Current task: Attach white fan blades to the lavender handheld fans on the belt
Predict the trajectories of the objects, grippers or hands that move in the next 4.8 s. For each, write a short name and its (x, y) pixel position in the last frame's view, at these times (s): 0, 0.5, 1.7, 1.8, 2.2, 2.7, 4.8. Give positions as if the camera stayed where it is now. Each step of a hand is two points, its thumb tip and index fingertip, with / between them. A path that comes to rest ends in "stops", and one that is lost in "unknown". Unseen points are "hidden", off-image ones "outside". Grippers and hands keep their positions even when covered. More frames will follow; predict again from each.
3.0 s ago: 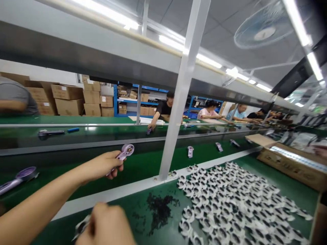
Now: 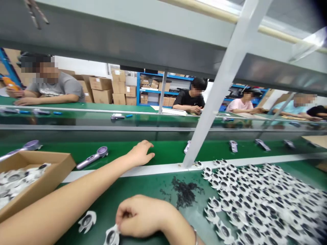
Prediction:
lavender handheld fan: (188, 146) (187, 146) (135, 164) (136, 165) (138, 166) (141, 171) (86, 154)
lavender handheld fan: (234, 146) (234, 146) (234, 146) (234, 146) (234, 146) (234, 146) (160, 144)
white fan blade: (112, 236) hidden (143, 169) (143, 170) (144, 171) (147, 175) hidden
left hand: (154, 153)/(153, 146) (186, 153)/(184, 150) (133, 176)/(140, 162) (133, 177)/(141, 163) (132, 176)/(143, 162) (133, 178)/(145, 163) (157, 150)/(157, 150)

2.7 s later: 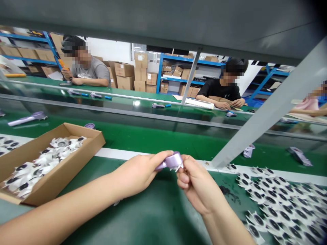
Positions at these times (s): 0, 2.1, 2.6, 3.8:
lavender handheld fan: (170, 162) (113, 134) stops
lavender handheld fan: (249, 150) (193, 135) (151, 161) (155, 173)
white fan blade: (117, 203) hidden (162, 168) (161, 175)
left hand: (160, 167)/(174, 153) (185, 141)/(183, 142) (144, 172)/(149, 162) (147, 187)/(149, 184)

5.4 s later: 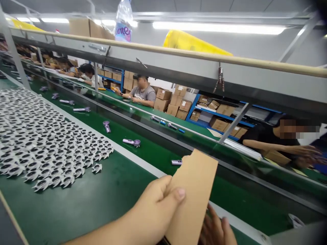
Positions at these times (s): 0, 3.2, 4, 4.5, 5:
left hand: (188, 189)/(188, 196) (138, 183)/(145, 177) (174, 223)/(187, 211) unknown
right hand: (220, 209)/(203, 203) (203, 242)/(203, 212) outside/(231, 243) outside outside

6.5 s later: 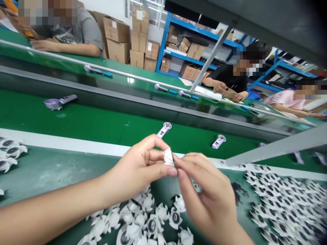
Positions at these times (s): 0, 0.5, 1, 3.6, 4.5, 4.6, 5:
lavender handheld fan: (164, 130) (161, 128) hidden (157, 139) stops
lavender handheld fan: (219, 142) (219, 142) (219, 142) (219, 142) (219, 142) (219, 142) (168, 138)
white fan blade: (169, 158) (143, 114) (156, 133) hidden hidden hidden hidden
white fan blade: hidden hidden hidden (154, 164) (148, 126) (146, 124) (149, 126)
left hand: (178, 171)/(170, 155) (149, 118)/(144, 109) (163, 144)/(157, 128) (160, 176)/(160, 157) (146, 115)/(150, 117) (143, 114)/(149, 116) (154, 135)/(156, 118)
right hand: (181, 173)/(171, 169) (156, 128)/(162, 127) unknown

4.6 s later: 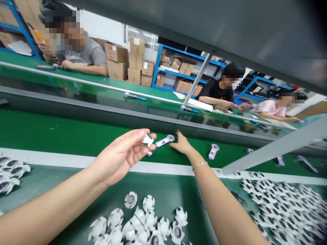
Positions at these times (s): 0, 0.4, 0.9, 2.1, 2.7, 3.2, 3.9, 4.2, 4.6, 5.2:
lavender handheld fan: (165, 141) (167, 151) (167, 169) (165, 171) (102, 141) stops
lavender handheld fan: (214, 151) (214, 151) (214, 151) (214, 151) (214, 151) (214, 151) (214, 151) (214, 151) (214, 151) (162, 149)
white fan blade: (148, 140) (151, 141) (161, 159) (160, 162) hidden hidden hidden hidden hidden hidden
white fan blade: (131, 199) (131, 199) (131, 199) (131, 199) (151, 178) (156, 180) (170, 186) (174, 194) (170, 181) (150, 144)
left hand: (146, 132)/(150, 132) (155, 149)/(156, 135) (163, 173)/(164, 152) (165, 171)/(164, 149) (154, 181)/(152, 181) (155, 187)/(157, 178) (174, 200)/(170, 183) (178, 216)/(173, 192) (175, 190)/(171, 177) (154, 152)/(154, 141)
right hand: (171, 137)/(173, 130) (170, 152)/(173, 140) (170, 174)/(172, 148) (167, 177)/(165, 154) (186, 162)/(185, 165) (198, 194)/(196, 199) (192, 184)/(191, 190) (182, 191)/(180, 195) (186, 196)/(173, 183) (163, 153)/(170, 138)

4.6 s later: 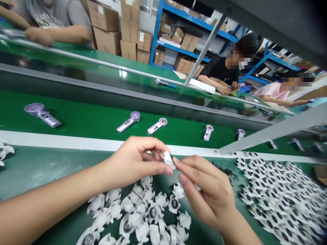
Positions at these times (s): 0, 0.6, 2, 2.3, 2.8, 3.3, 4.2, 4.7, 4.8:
lavender handheld fan: (208, 133) (208, 133) (208, 133) (208, 133) (208, 133) (208, 133) (156, 126) (168, 134) (168, 132)
white fan blade: (169, 161) (145, 119) hidden hidden hidden hidden hidden hidden hidden
white fan blade: (147, 181) (147, 181) (147, 181) (148, 182) (145, 166) (171, 160) (144, 117) (148, 122) (151, 126)
left hand: (174, 170)/(170, 157) (149, 129)/(150, 118) (150, 175)/(152, 161) (149, 181)/(156, 186) (149, 173)/(150, 169) (175, 171)/(178, 146) (153, 125)/(146, 111) (155, 131)/(149, 118) (158, 135)/(154, 121)
right hand: (185, 176)/(172, 163) (161, 133)/(168, 118) (161, 122)/(166, 121) (187, 140)/(186, 141) (198, 181)/(194, 186) (185, 162)/(183, 169) (161, 118)/(174, 116) (159, 133)/(158, 132) (159, 136)/(159, 132)

